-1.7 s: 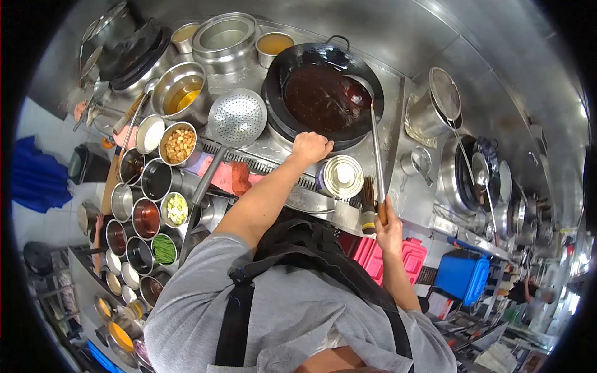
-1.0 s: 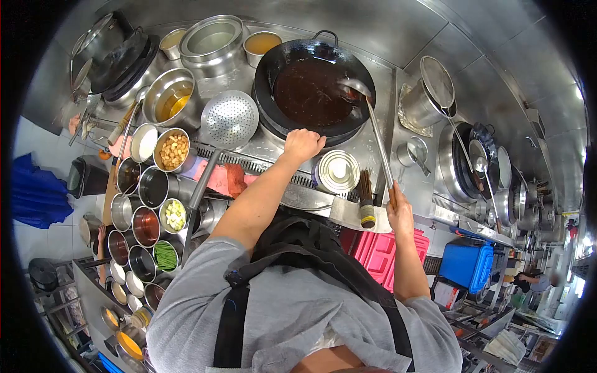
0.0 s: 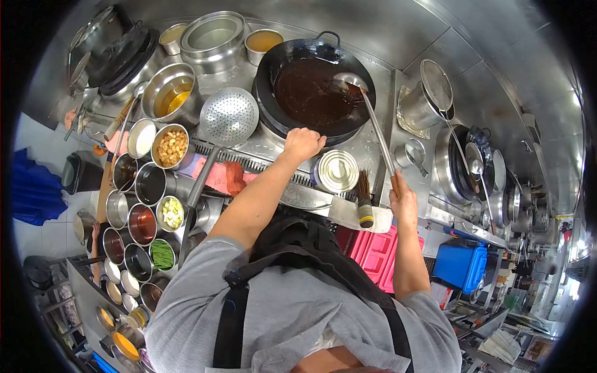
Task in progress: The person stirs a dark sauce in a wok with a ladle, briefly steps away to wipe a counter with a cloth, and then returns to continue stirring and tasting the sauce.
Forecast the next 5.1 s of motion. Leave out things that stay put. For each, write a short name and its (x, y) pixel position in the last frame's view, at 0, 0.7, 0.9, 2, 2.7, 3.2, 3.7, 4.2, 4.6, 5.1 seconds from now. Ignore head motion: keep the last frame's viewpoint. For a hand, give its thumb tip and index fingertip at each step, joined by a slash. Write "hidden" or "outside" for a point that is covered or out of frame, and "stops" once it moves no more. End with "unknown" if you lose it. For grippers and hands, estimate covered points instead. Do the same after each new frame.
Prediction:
long steel ladle with wooden handle: (377, 128) (382, 152) (368, 163) (377, 152) (354, 109) (366, 153) (357, 112) (373, 155) (327, 123) (380, 131)
right hand: (394, 190)/(398, 167) (415, 217)/(417, 196) (400, 222)/(402, 202) (404, 203)/(409, 187) (368, 160)/(373, 143) (393, 204)/(396, 186) (373, 162)/(378, 146) (402, 210)/(406, 193) (350, 179)/(354, 161) (402, 182)/(407, 169)

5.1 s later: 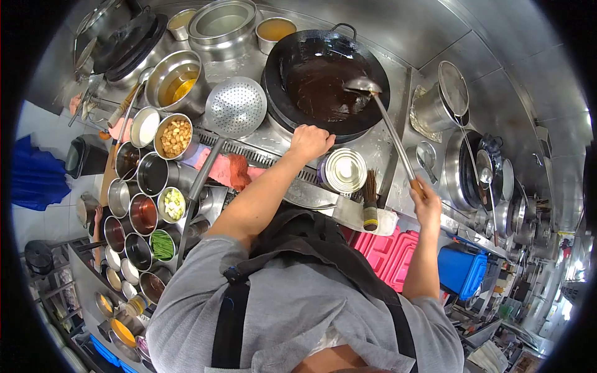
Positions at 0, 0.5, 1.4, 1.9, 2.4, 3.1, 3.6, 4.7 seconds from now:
long steel ladle with wooden handle: (393, 133) (354, 132) (350, 133) (350, 133) (350, 133) (350, 133) (350, 133) (345, 111)
black wok with dark sauce: (327, 83) (328, 82) (344, 90) (346, 100) (345, 100) (350, 102) (348, 96) (322, 80)
right hand: (411, 189)/(417, 177) (373, 192)/(380, 174) (346, 244)/(349, 240) (331, 278)/(332, 278) (321, 291)/(322, 291) (357, 280)/(358, 279) (362, 279)/(362, 279) (354, 169)/(361, 150)

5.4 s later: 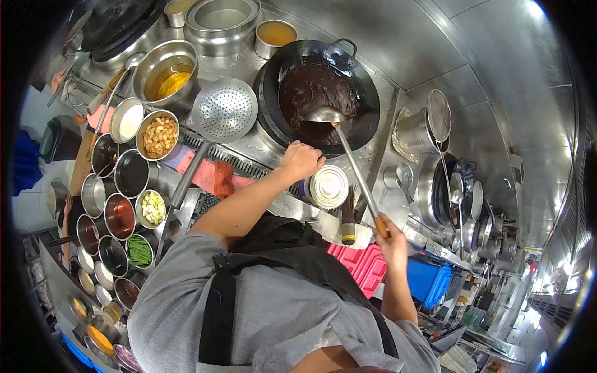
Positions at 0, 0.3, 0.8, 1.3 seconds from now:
long steel ladle with wooden handle: (354, 165) (338, 133) (366, 170) (337, 133)
right hand: (375, 228)/(381, 212) (345, 195)/(353, 180) (383, 231)/(390, 215) (341, 193)/(350, 177)

